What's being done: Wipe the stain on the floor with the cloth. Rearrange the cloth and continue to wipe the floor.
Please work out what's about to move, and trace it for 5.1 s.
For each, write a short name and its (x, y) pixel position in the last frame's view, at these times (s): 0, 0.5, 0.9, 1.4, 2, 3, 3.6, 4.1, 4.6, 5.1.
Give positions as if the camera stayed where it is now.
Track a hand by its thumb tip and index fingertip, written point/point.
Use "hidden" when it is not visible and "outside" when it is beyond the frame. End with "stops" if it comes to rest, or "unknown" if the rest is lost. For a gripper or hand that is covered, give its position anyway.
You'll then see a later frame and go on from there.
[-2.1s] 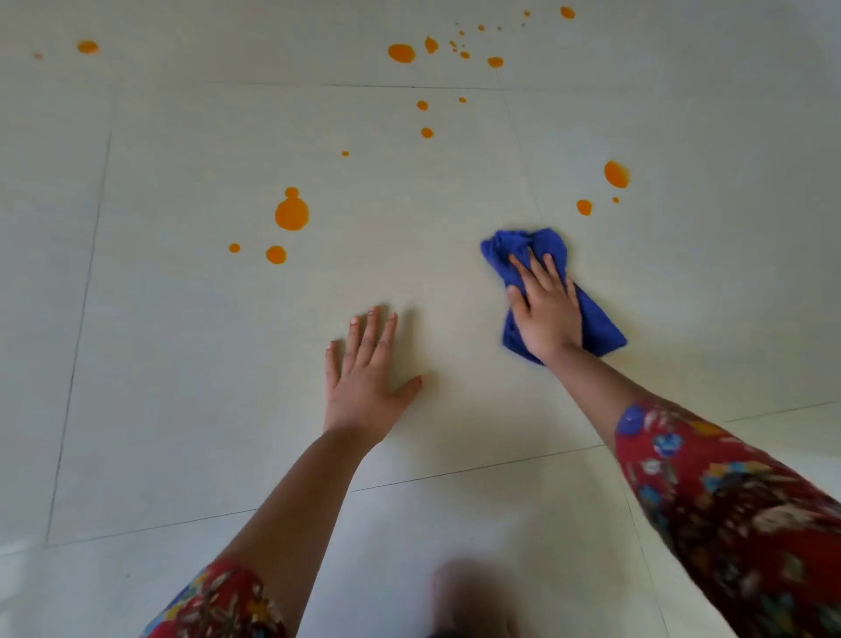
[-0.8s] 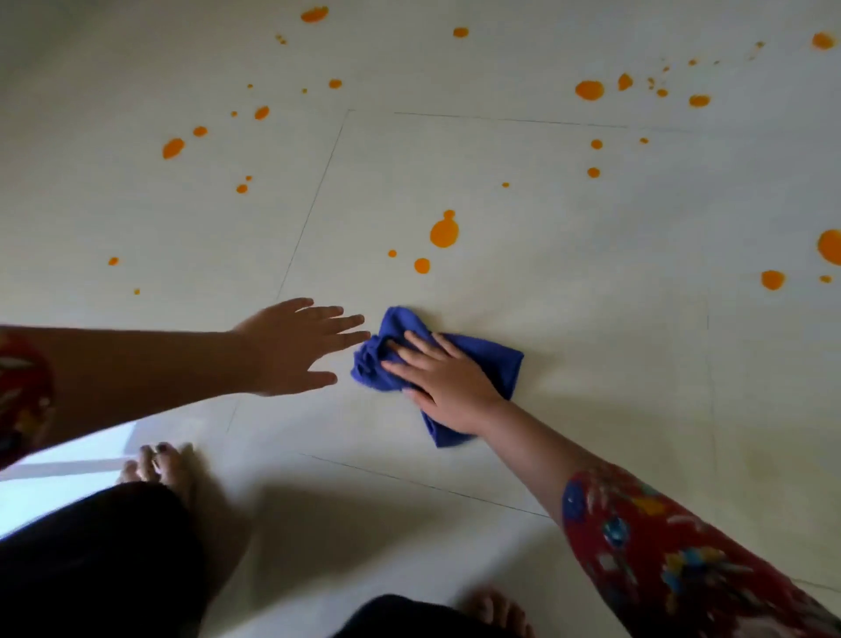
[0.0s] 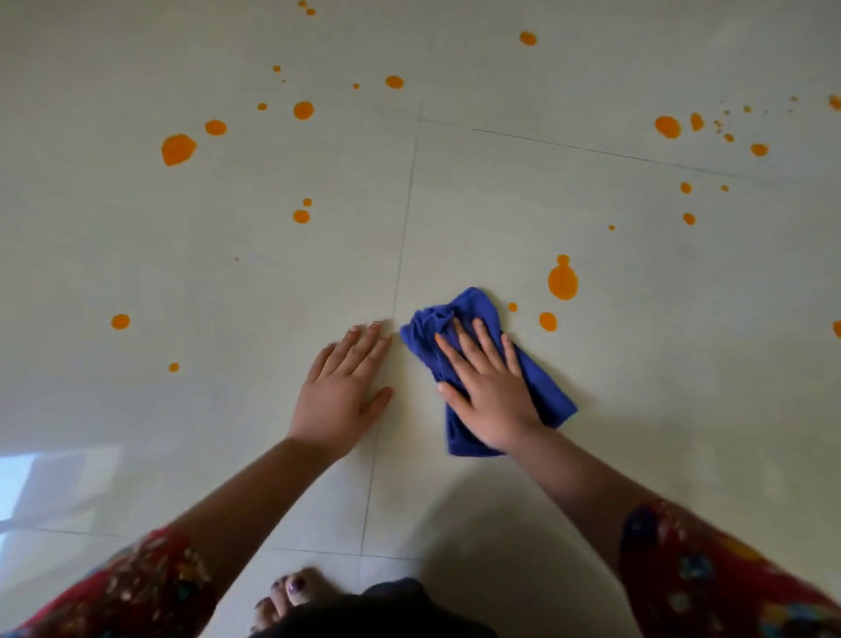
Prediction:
blue cloth: (484, 374) (413, 337) (367, 320) (294, 304) (285, 291) (343, 291) (341, 210) (352, 208) (294, 323) (263, 301)
left hand: (390, 389)/(385, 339) (312, 376)/(305, 331) (159, 385)/(129, 346) (104, 402)/(57, 363) (86, 412)/(48, 371) (186, 354)/(177, 315) (204, 293)/(195, 255) (202, 294)/(196, 256) (202, 314)/(212, 300) (303, 356)/(283, 333)
right hand: (440, 383)/(439, 337) (374, 342)/(368, 307) (329, 328)/(321, 295) (255, 320)/(240, 294) (246, 310)/(231, 287) (316, 312)/(290, 291) (304, 215)/(304, 190) (316, 209)/(312, 176) (275, 280)/(269, 282) unknown

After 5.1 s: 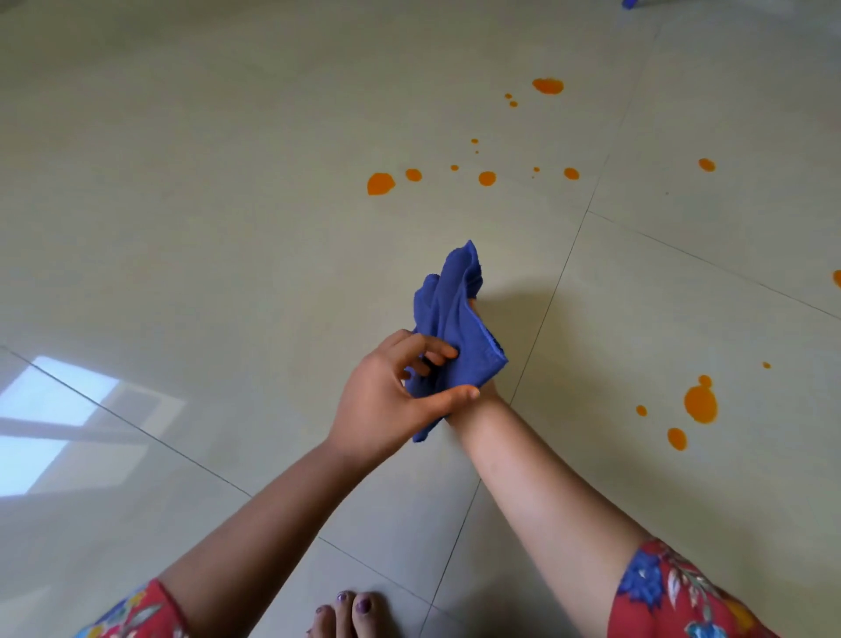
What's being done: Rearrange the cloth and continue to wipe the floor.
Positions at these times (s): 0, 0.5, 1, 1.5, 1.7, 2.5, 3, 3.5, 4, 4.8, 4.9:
blue cloth: (455, 332) (433, 311) (408, 356) (408, 392) (434, 393) (671, 412) (761, 512) (818, 556) (753, 508) (760, 474) (770, 440)
left hand: (476, 390)/(457, 363) (383, 344)/(402, 343) (326, 302)/(355, 297) (359, 314)/(382, 333) (371, 355)/(375, 349) (592, 342)/(596, 348) (659, 414)/(665, 431) (705, 481)/(701, 498) (643, 412)/(654, 408) (579, 385)/(599, 348) (579, 385)/(598, 346)

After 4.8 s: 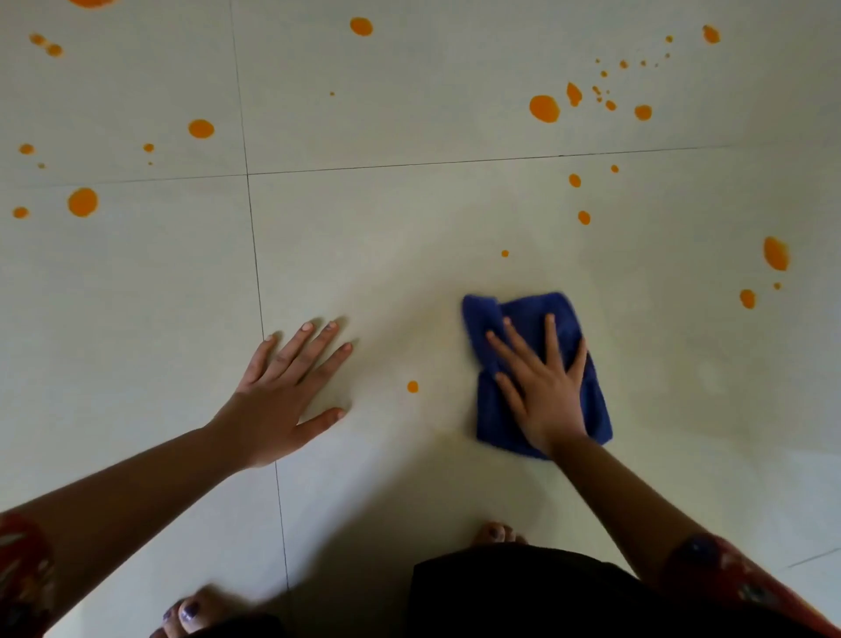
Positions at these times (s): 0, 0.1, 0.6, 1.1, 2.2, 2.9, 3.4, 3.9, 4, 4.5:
blue cloth: (532, 375) (531, 333) (522, 359) (533, 362) (516, 272) (403, 313) (380, 299) (306, 274) (302, 297) (257, 294)
left hand: (339, 409)/(344, 346) (339, 409)/(342, 346) (339, 408)/(342, 344) (339, 408)/(342, 344) (302, 369)/(288, 295) (241, 400)/(230, 323) (257, 324)/(254, 263) (193, 277)/(195, 230) (185, 281)/(189, 236) (81, 294)/(82, 249)
right hand: (497, 374)/(490, 334) (496, 328)/(494, 294) (490, 362)/(481, 320) (498, 369)/(487, 331) (478, 269)/(479, 234) (364, 329)/(348, 297) (339, 316)/(321, 286) (273, 306)/(251, 263) (277, 334)/(247, 292) (251, 326)/(199, 310)

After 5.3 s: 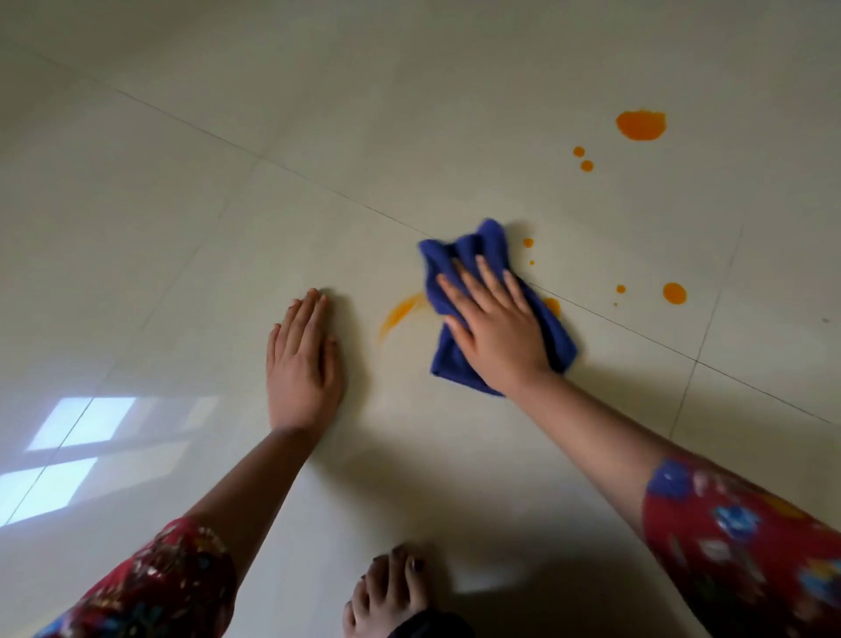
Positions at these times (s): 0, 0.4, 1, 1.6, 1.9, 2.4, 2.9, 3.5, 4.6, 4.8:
blue cloth: (493, 309) (409, 335) (448, 275) (424, 293) (469, 411) (564, 381) (551, 362) (569, 368) (698, 272) (656, 247)
left hand: (328, 338)/(322, 298) (326, 338)/(320, 301) (307, 342)/(304, 302) (277, 381)/(278, 339) (325, 376)/(324, 335) (427, 322)/(424, 274) (437, 320)/(431, 276) (435, 315)/(432, 286) (534, 216)/(526, 182) (534, 208)/(525, 170)
right hand: (452, 316)/(450, 279) (372, 346)/(363, 309) (410, 276)/(408, 241) (378, 309)/(368, 274) (429, 436)/(401, 394) (525, 393)/(500, 353) (508, 368)/(490, 329) (524, 369)/(516, 325) (661, 250)/(680, 218) (609, 236)/(625, 197)

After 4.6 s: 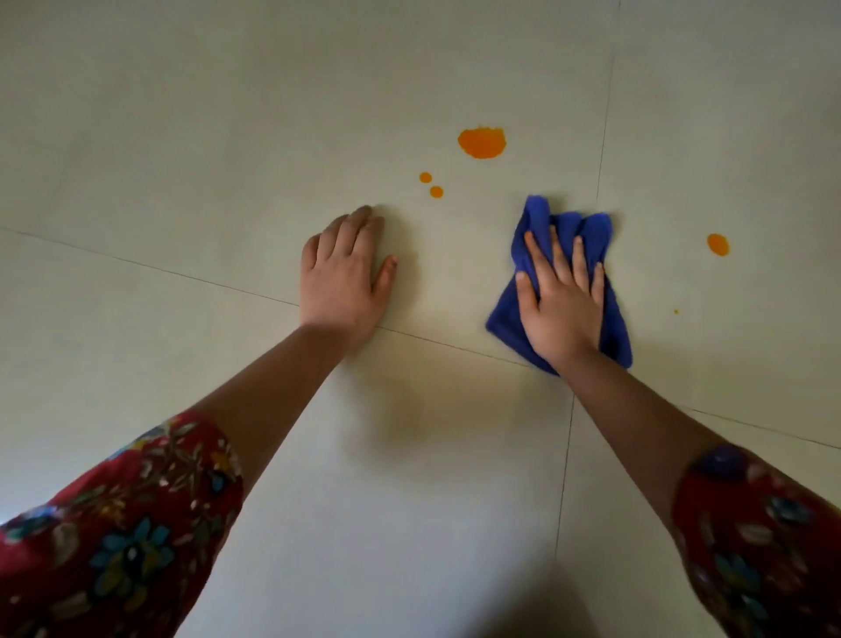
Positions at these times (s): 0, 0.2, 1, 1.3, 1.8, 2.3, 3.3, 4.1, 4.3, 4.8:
blue cloth: (561, 287) (518, 268) (535, 199) (454, 200) (478, 264) (542, 257) (508, 120) (572, 276) (565, 221) (535, 254)
left hand: (388, 257)/(373, 220) (387, 247)/(371, 206) (382, 243)/(372, 200) (364, 238)/(356, 195) (371, 241)/(364, 200) (389, 249)/(376, 206) (396, 247)/(378, 199) (395, 248)/(380, 202) (394, 248)/(379, 200) (320, 328)/(317, 276)
right hand: (523, 271)/(535, 234) (471, 264)/(479, 220) (492, 205)/(485, 169) (410, 207)/(397, 172) (437, 271)/(417, 234) (502, 268)/(484, 232) (474, 107)/(490, 77) (522, 283)/(524, 239) (516, 225)/(519, 185) (489, 258)/(483, 220)

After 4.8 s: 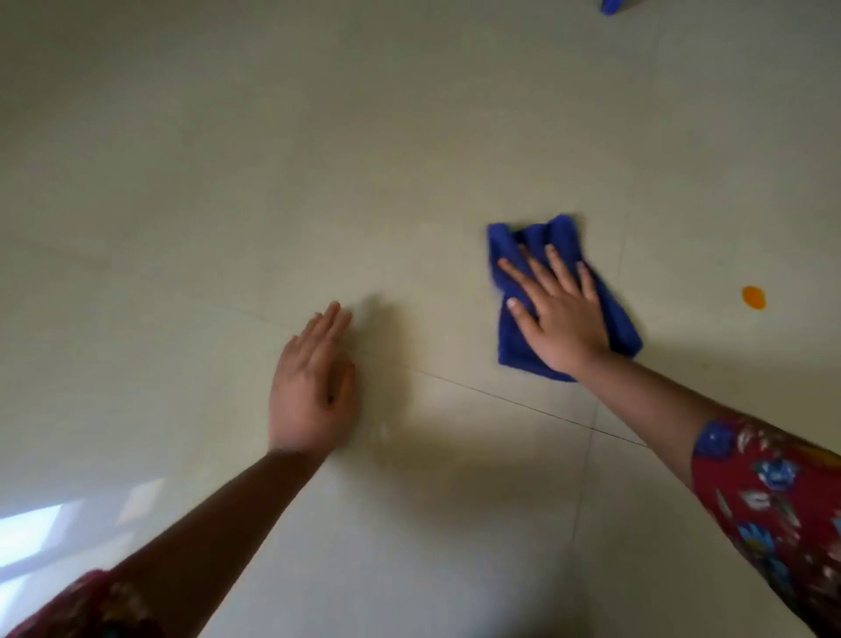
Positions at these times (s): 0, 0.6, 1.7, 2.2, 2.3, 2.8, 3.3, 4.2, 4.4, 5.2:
blue cloth: (556, 300) (474, 400) (683, 510) (749, 530) (724, 496) (716, 451) (698, 369) (788, 418) (809, 339) (838, 575)
left hand: (345, 363)/(345, 315) (251, 481)/(254, 426) (507, 453)/(522, 400) (595, 426)/(606, 385) (605, 411)/(614, 369) (668, 403)/(641, 353) (675, 401)/(635, 351) (716, 405)/(690, 354) (718, 407)/(695, 354) (750, 413)/(727, 360)
right hand: (510, 302)/(506, 264) (435, 421)/(407, 383) (640, 497)/(636, 441) (690, 522)/(677, 456) (661, 493)/(660, 432) (672, 453)/(658, 405) (671, 369)/(653, 332) (745, 404)/(752, 362) (777, 331)/(774, 297) (794, 571)/(772, 515)

